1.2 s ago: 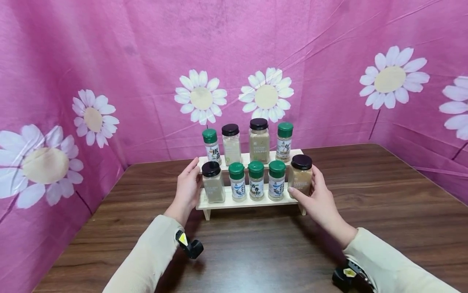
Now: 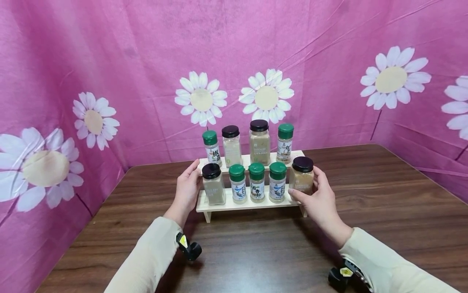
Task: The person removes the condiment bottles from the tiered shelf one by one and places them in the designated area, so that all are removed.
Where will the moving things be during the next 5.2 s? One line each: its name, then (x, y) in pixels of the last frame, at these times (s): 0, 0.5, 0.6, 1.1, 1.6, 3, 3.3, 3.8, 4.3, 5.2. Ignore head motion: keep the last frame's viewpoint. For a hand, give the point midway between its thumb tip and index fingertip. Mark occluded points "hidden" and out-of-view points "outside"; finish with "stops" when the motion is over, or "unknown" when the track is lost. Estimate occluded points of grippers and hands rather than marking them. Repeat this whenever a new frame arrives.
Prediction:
black-lidded square jar of brown spice: (301, 177) (306, 176) (308, 174) (317, 169) (326, 159) (325, 156) (325, 158) (326, 160) stops
right hand: (306, 178) (310, 177) (312, 176) (321, 170) (331, 160) (332, 157) (333, 159) (333, 162) (332, 163) (340, 144)

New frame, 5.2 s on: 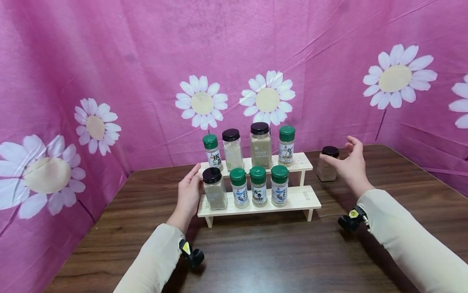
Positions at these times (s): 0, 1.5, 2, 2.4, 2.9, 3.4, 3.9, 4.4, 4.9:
green-capped shaker with blue-lettered label: (279, 186) (279, 186) (279, 186) (280, 185) (279, 186) (279, 186) (285, 183) (299, 177) (319, 169)
right hand: (344, 145) (300, 179) (289, 187) (286, 191) (285, 191) (286, 192) (291, 189) (305, 182) (326, 173)

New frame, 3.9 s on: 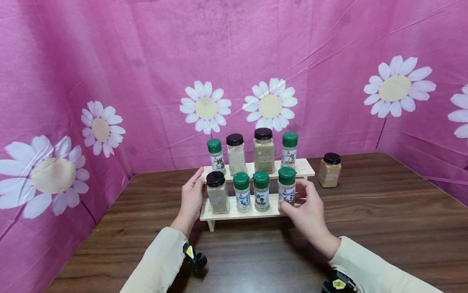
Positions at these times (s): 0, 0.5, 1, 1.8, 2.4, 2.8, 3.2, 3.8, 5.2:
green-capped shaker with blue-lettered label: (287, 188) (300, 182) (321, 174) (356, 161) (362, 160) (360, 162) (352, 166) (351, 169) (349, 171)
right hand: (293, 193) (308, 187) (328, 178) (363, 163) (368, 163) (368, 167) (362, 169) (359, 173) (373, 160)

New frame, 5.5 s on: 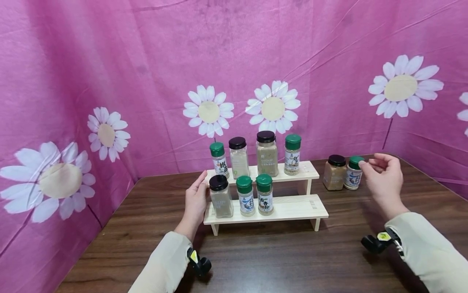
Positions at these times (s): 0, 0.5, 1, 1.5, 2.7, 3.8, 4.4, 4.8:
green-capped shaker with black-lettered label: (265, 195) (265, 195) (265, 195) (265, 195) (264, 194) (275, 188) (292, 183) (304, 182)
right hand: (377, 160) (349, 163) (307, 184) (278, 194) (266, 196) (279, 188) (296, 181) (310, 179)

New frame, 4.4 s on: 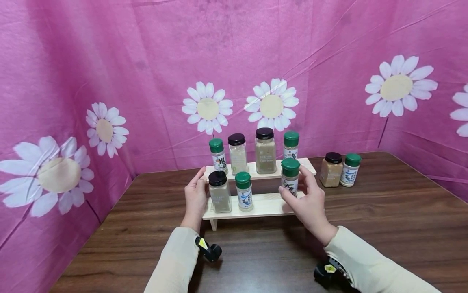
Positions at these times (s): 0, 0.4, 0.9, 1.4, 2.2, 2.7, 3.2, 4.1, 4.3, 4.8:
green-capped shaker with black-lettered label: (290, 180) (301, 178) (317, 175) (339, 172) (364, 166) (372, 167) (369, 168) (367, 168) stops
right hand: (294, 177) (307, 175) (325, 173) (348, 169) (372, 162) (379, 164) (380, 166) (378, 167) (377, 167) (383, 157)

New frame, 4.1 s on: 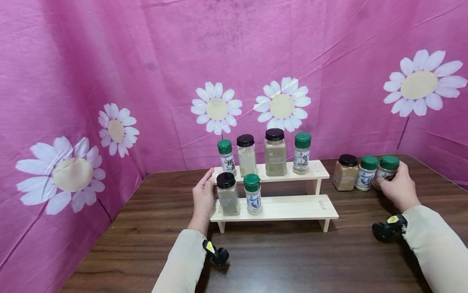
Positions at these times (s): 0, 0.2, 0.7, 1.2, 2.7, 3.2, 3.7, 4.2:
right hand: (397, 171) (396, 171) (403, 160) (403, 142) (297, 174) (269, 191) (259, 201) (260, 201)

